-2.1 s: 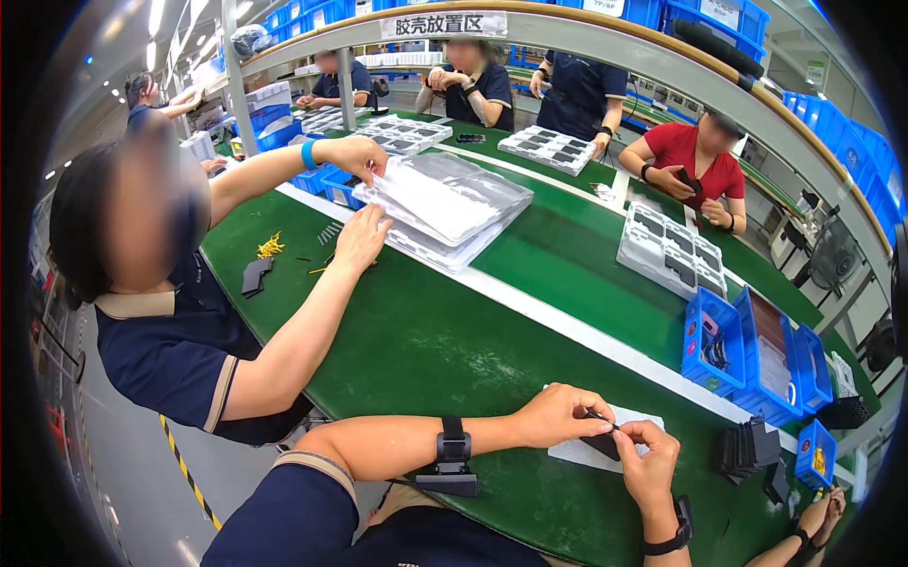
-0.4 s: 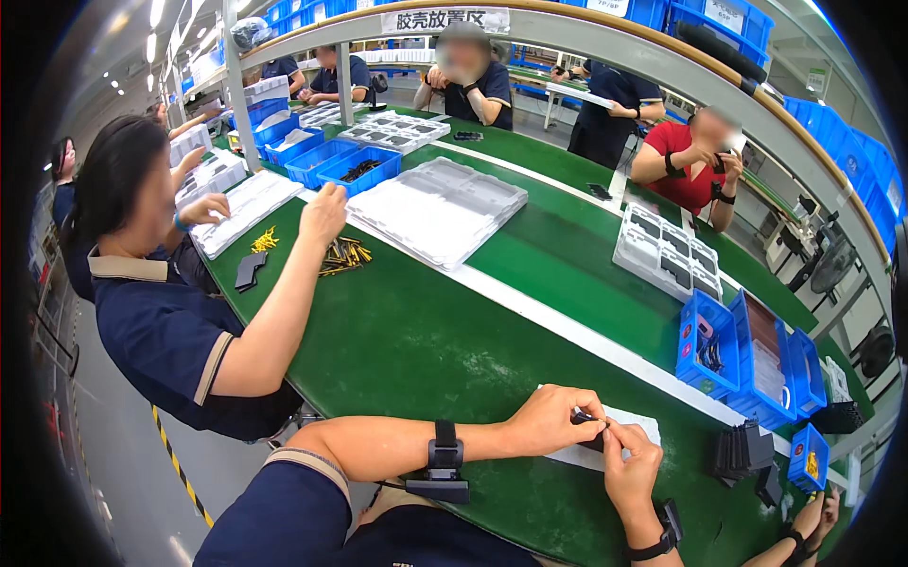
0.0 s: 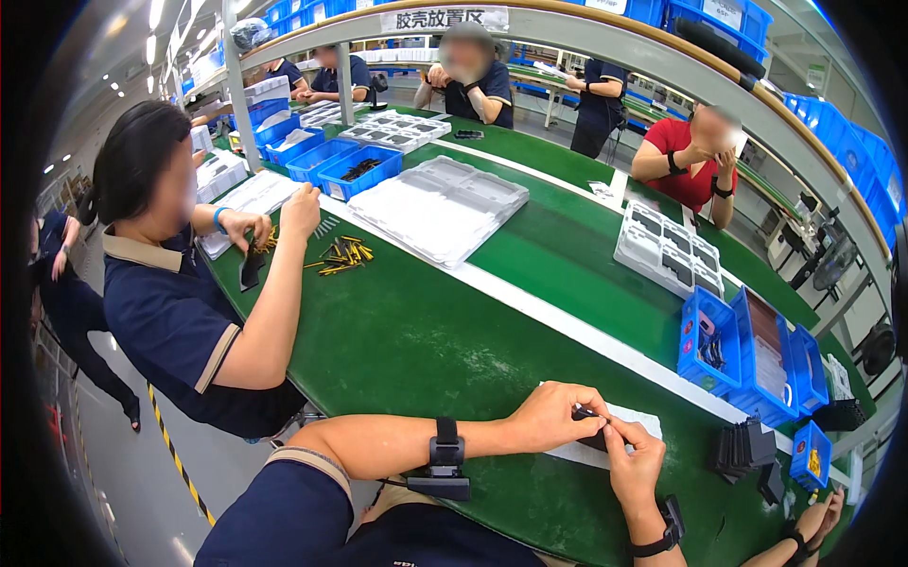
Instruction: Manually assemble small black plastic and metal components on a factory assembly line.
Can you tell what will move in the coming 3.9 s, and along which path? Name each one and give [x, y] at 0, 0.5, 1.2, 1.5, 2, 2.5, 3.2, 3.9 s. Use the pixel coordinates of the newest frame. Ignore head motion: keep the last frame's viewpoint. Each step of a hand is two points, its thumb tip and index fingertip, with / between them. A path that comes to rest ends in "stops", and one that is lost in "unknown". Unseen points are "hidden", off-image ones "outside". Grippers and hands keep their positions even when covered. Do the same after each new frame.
right hand: [609, 431]/[608, 417] [618, 432]/[617, 420] [620, 431]/[619, 418] [608, 436]/[610, 420] [607, 431]/[607, 418] [610, 435]/[609, 423] [611, 435]/[610, 421] [621, 430]/[624, 429]

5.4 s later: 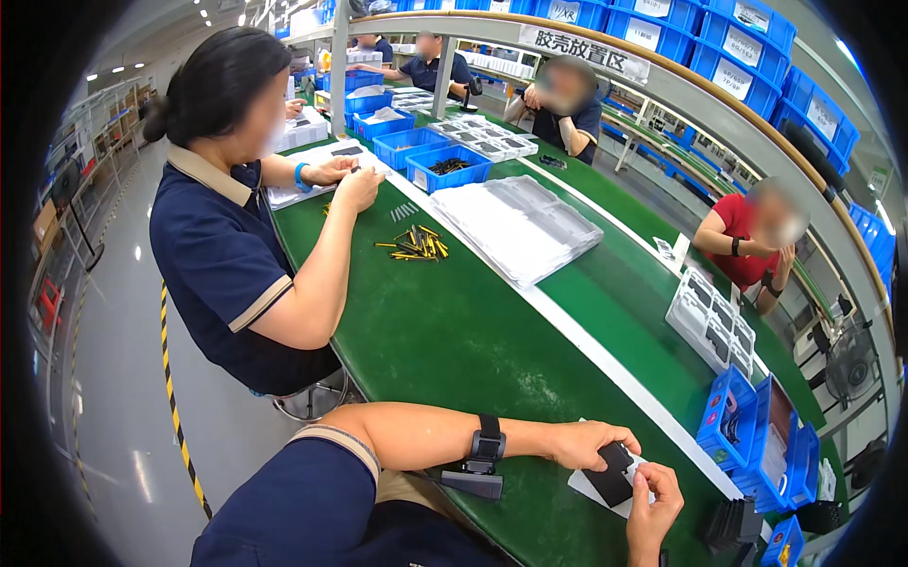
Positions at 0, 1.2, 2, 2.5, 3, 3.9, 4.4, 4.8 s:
black L-shaped plastic plate: [611, 473] [517, 349] stops
stack of black plastic plates: [733, 526] [733, 526] [733, 526] [733, 523] [715, 505] [670, 450] [677, 458] [693, 463]
left hand: [601, 468]/[634, 450] [595, 371]/[598, 359] [605, 468]/[612, 461] [621, 477]/[624, 473] [613, 476]/[617, 470] [674, 429]/[656, 410] [676, 424]/[655, 416] [692, 432]/[663, 420]
right hand: [640, 477]/[640, 474] [636, 479]/[635, 476] [777, 531]/[778, 528] [768, 523]/[758, 521] [747, 510]/[734, 504] [697, 441]/[710, 424] [707, 464]/[695, 447] [722, 464]/[707, 451]

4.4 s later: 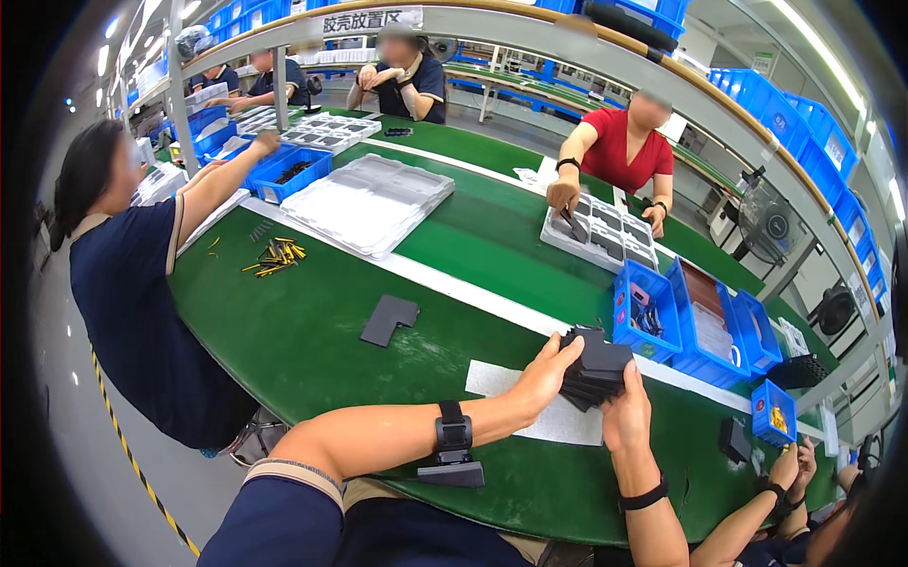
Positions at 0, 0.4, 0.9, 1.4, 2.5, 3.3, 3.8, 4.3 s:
stack of black plastic plates: [594, 367] [617, 366] [618, 374] [616, 374] [599, 365] stops
black L-shaped plastic plate: hidden hidden hidden hidden [620, 353] [520, 392] [544, 408] [536, 408]
left hand: [577, 335]/[560, 334] [603, 337]/[574, 335] [607, 336]/[593, 336] [604, 344]/[597, 340] [538, 360]/[534, 341] [518, 371]/[522, 366] [535, 391]/[534, 388] [529, 387]/[535, 385]
right hand: [633, 362]/[616, 350] [653, 358]/[632, 350] [627, 392]/[663, 365] [599, 415]/[663, 351] [613, 380]/[631, 347] [531, 404]/[550, 389] [559, 399]/[561, 392] [561, 397]/[556, 391]

